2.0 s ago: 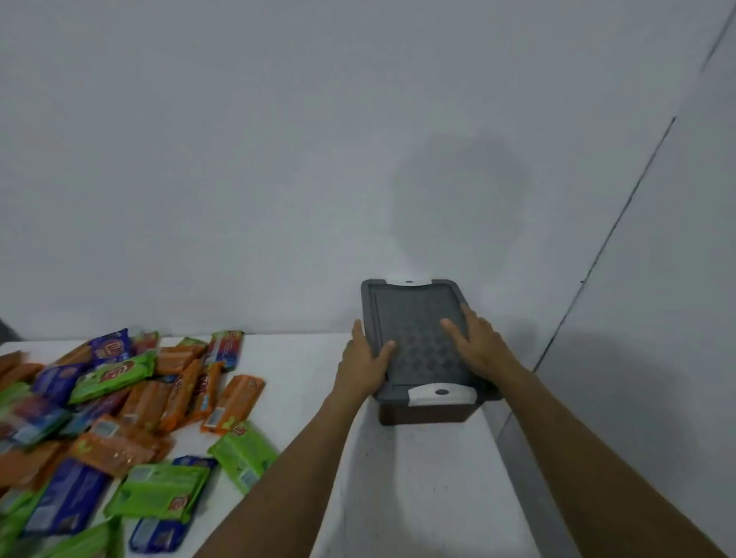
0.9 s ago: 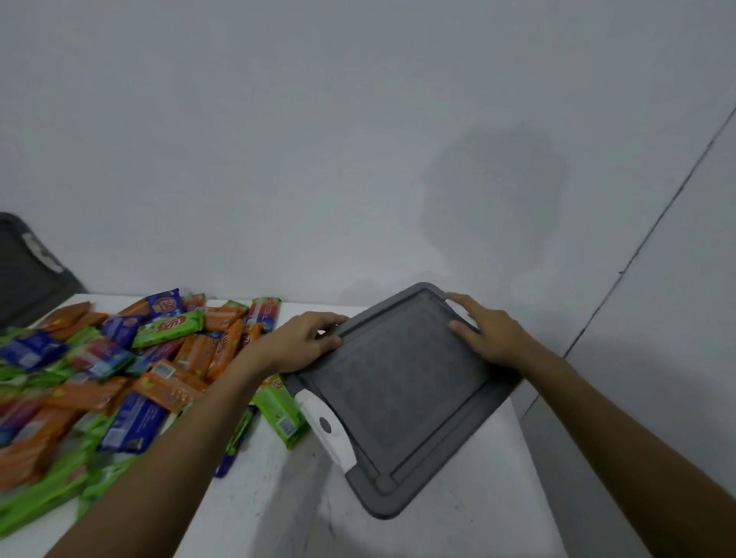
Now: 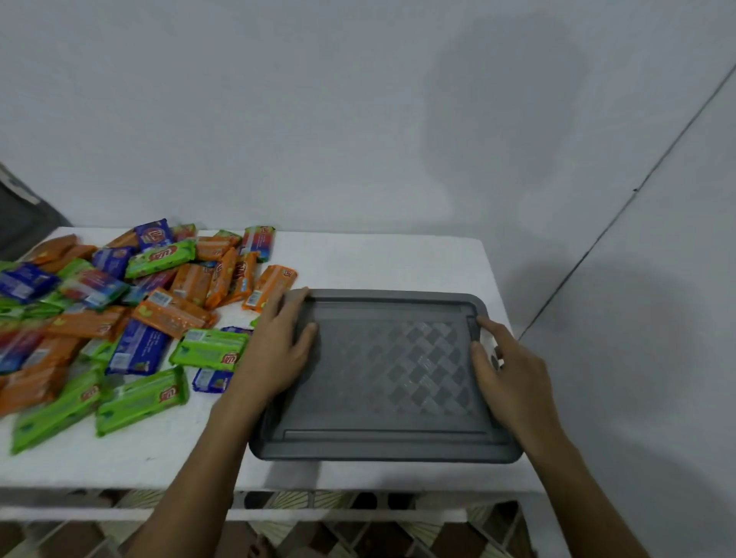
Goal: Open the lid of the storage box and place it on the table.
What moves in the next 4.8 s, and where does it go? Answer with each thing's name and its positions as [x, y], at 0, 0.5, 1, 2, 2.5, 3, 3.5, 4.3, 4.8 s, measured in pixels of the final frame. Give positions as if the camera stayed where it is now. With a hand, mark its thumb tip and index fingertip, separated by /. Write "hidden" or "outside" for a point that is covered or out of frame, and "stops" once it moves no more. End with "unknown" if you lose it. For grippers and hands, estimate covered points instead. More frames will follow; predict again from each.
gray plastic box lid: [386, 373] [386, 373] [386, 375] [386, 285] [385, 229] [386, 198] [393, 199] stops
left hand: [313, 323]/[306, 286] [268, 341]/[278, 359] [259, 347]/[275, 346] [257, 262]/[278, 260] [267, 228]/[273, 238] [304, 201]/[302, 182] [334, 217]/[326, 196] [318, 236]/[319, 225] [249, 244]/[251, 236]
right hand: [476, 342]/[477, 314] [489, 337]/[482, 313] [508, 350]/[501, 341] [527, 267]/[504, 270] [498, 217]/[500, 187] [468, 217]/[460, 176] [453, 215]/[449, 193] [453, 226]/[447, 224] [347, 224]/[343, 223]

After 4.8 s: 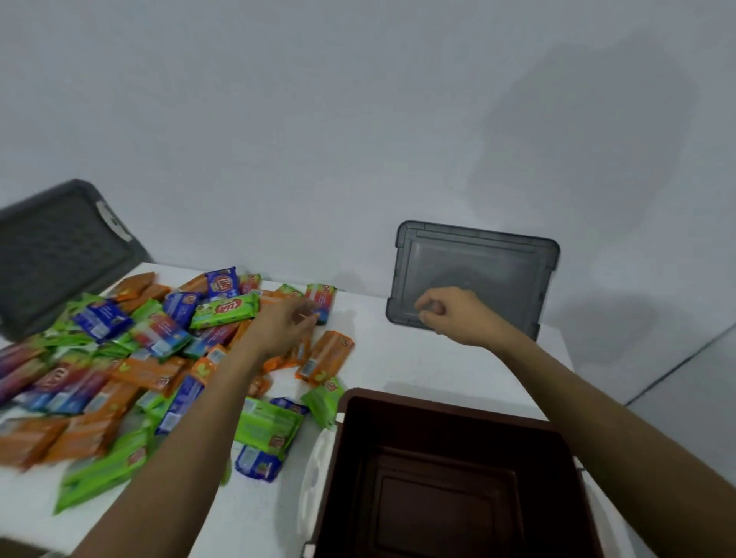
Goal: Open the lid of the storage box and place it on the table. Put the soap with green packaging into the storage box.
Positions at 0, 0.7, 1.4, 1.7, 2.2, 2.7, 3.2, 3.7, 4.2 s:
rainbow soap pack: [320, 301] [320, 301] [317, 297] [320, 292] [351, 291] [439, 317] [431, 360] [419, 443] [390, 470]
green soap pack: [224, 309] [237, 311] [237, 303] [237, 289] [245, 266] [309, 295] [321, 326] [328, 359] [334, 382]
left hand: [314, 317]/[317, 307] [261, 303]/[258, 279] [246, 316]/[247, 283] [244, 307]/[238, 268] [260, 286]/[247, 244] [303, 283]/[292, 264] [298, 291]/[304, 318] [302, 329]/[299, 344] [303, 354]/[314, 369]
right hand: [420, 312]/[415, 308] [304, 294]/[315, 284] [308, 299]/[317, 281] [320, 283]/[325, 274] [366, 283]/[354, 270] [468, 272]/[423, 292] [469, 332]/[459, 331] [442, 440]/[433, 414] [406, 468]/[401, 456]

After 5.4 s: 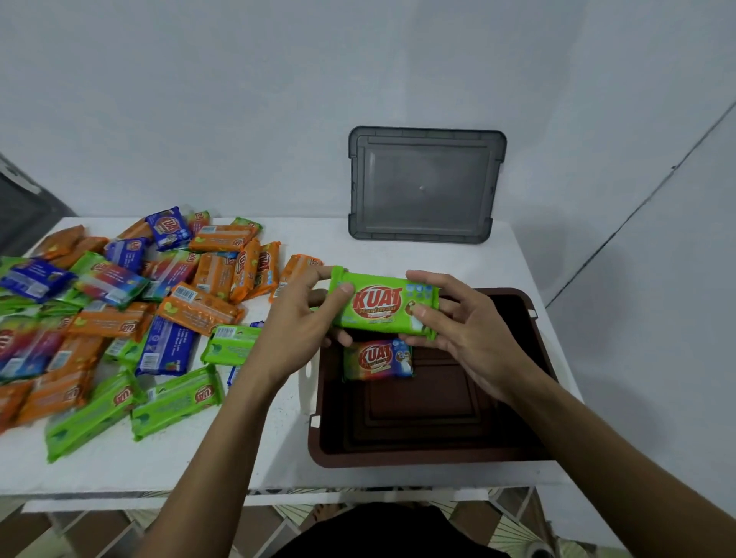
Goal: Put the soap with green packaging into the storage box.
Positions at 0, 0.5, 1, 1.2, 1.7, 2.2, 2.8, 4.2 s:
green soap pack: [384, 304] [391, 391] [380, 404] [376, 402] stops
green soap pack: [308, 320] [308, 320] [308, 320] [308, 320] [308, 320] [308, 320] [308, 320] [252, 264]
left hand: [349, 282]/[348, 276] [333, 316]/[330, 297] [332, 323]/[328, 295] [331, 322]/[328, 294] [329, 323]/[327, 293] [324, 324]/[319, 289] [249, 351]/[244, 316] [180, 278]/[177, 260]
right hand: [415, 310]/[405, 280] [409, 384]/[396, 369] [406, 401]/[398, 385] [400, 400]/[395, 381] [379, 414]/[383, 375] [376, 375]/[386, 356] [283, 284]/[284, 274] [280, 265]/[252, 256]

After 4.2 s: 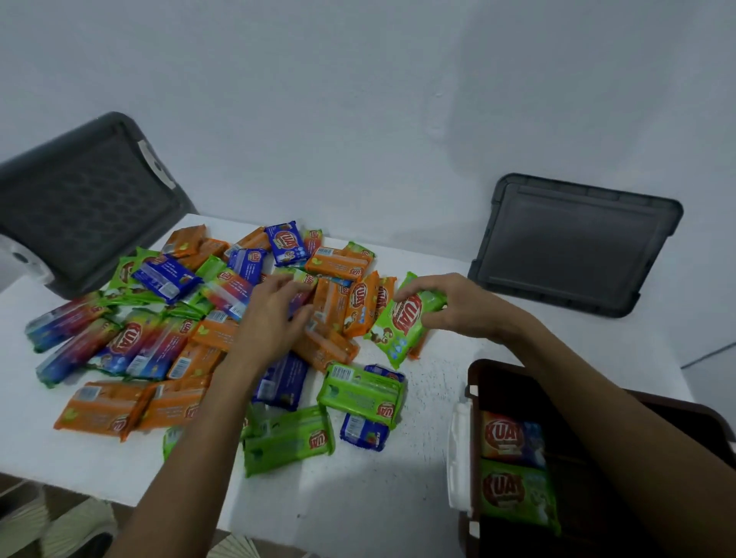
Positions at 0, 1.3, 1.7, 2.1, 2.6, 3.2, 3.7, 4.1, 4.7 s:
green soap pack: [405, 319] [466, 289] [541, 347] [557, 460] [520, 491] [513, 488] stops
rainbow soap pack: [294, 288] [348, 262] [420, 296] [483, 341] [503, 363] [531, 389] [549, 412] [520, 433] [514, 434]
left hand: [310, 308]/[307, 287] [361, 280]/[349, 235] [425, 322]/[405, 279] [490, 367]/[462, 318] [508, 387]/[486, 339] [530, 418]/[512, 364] [529, 437]/[517, 377] [492, 398]/[496, 380] [492, 400]/[495, 378]
right hand: [426, 320]/[398, 305] [470, 301]/[463, 277] [551, 358]/[554, 316] [587, 461]/[573, 435] [537, 495]/[532, 473] [595, 391]/[594, 384] [591, 429]/[578, 401] [547, 440]/[541, 420] [526, 537]/[510, 439]

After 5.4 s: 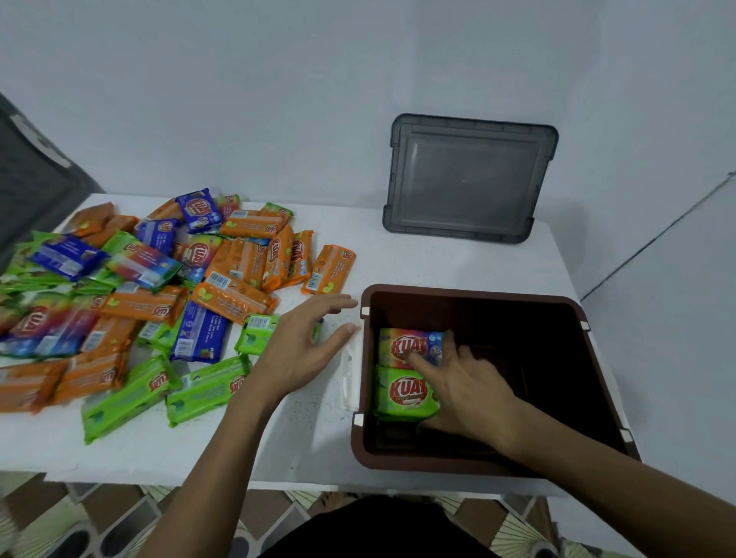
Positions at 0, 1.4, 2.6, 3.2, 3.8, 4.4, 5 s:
green soap pack: [262, 334] [262, 334] [260, 284] [258, 267] [263, 266] [330, 272] [423, 366]
rainbow soap pack: [199, 258] [199, 258] [199, 258] [199, 251] [203, 254] [239, 194] [370, 241]
left hand: [353, 324]/[357, 301] [240, 354]/[236, 329] [225, 344]/[227, 318] [208, 245]/[192, 244] [218, 242]/[197, 222] [229, 181]/[212, 159] [350, 227]/[345, 209]
right hand: [413, 420]/[407, 347] [280, 307]/[277, 283] [272, 284]/[273, 267] [269, 264]/[261, 246] [275, 263]/[269, 249] [350, 276]/[342, 249] [442, 363]/[431, 344]

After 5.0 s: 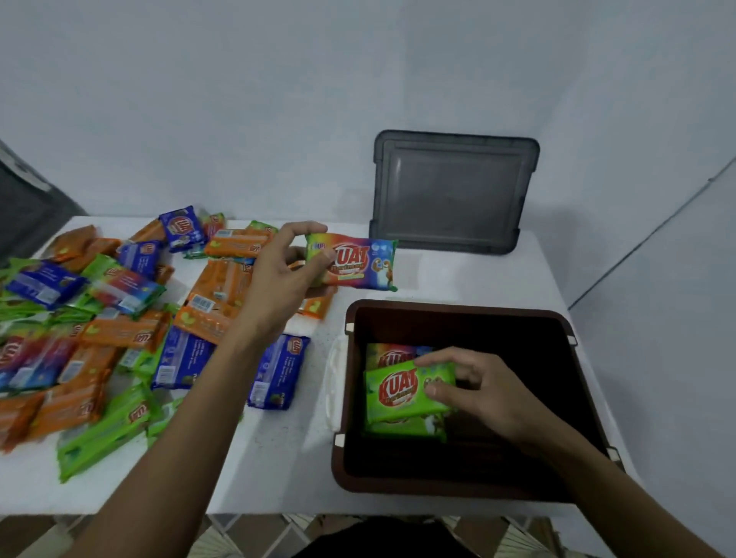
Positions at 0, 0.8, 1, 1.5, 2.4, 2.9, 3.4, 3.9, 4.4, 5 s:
green soap pack: [409, 389] [404, 407] stops
rainbow soap pack: [352, 261] [384, 293] [387, 294] [412, 316] [402, 360] stops
left hand: [330, 248]/[325, 231] [368, 277]/[362, 256] [371, 278]/[366, 259] [391, 302]/[385, 281] [356, 317]/[363, 306] [354, 321]/[361, 308] [273, 321]/[280, 309] [177, 339]/[169, 318] stops
right hand: [428, 386]/[417, 365] [422, 425]/[404, 392] [422, 423]/[405, 390] [443, 331]/[439, 304] [414, 365]/[415, 348] [428, 352]/[422, 334] [346, 285]/[337, 275] [256, 240]/[247, 237] [278, 225]/[246, 217] [273, 243]/[257, 219]

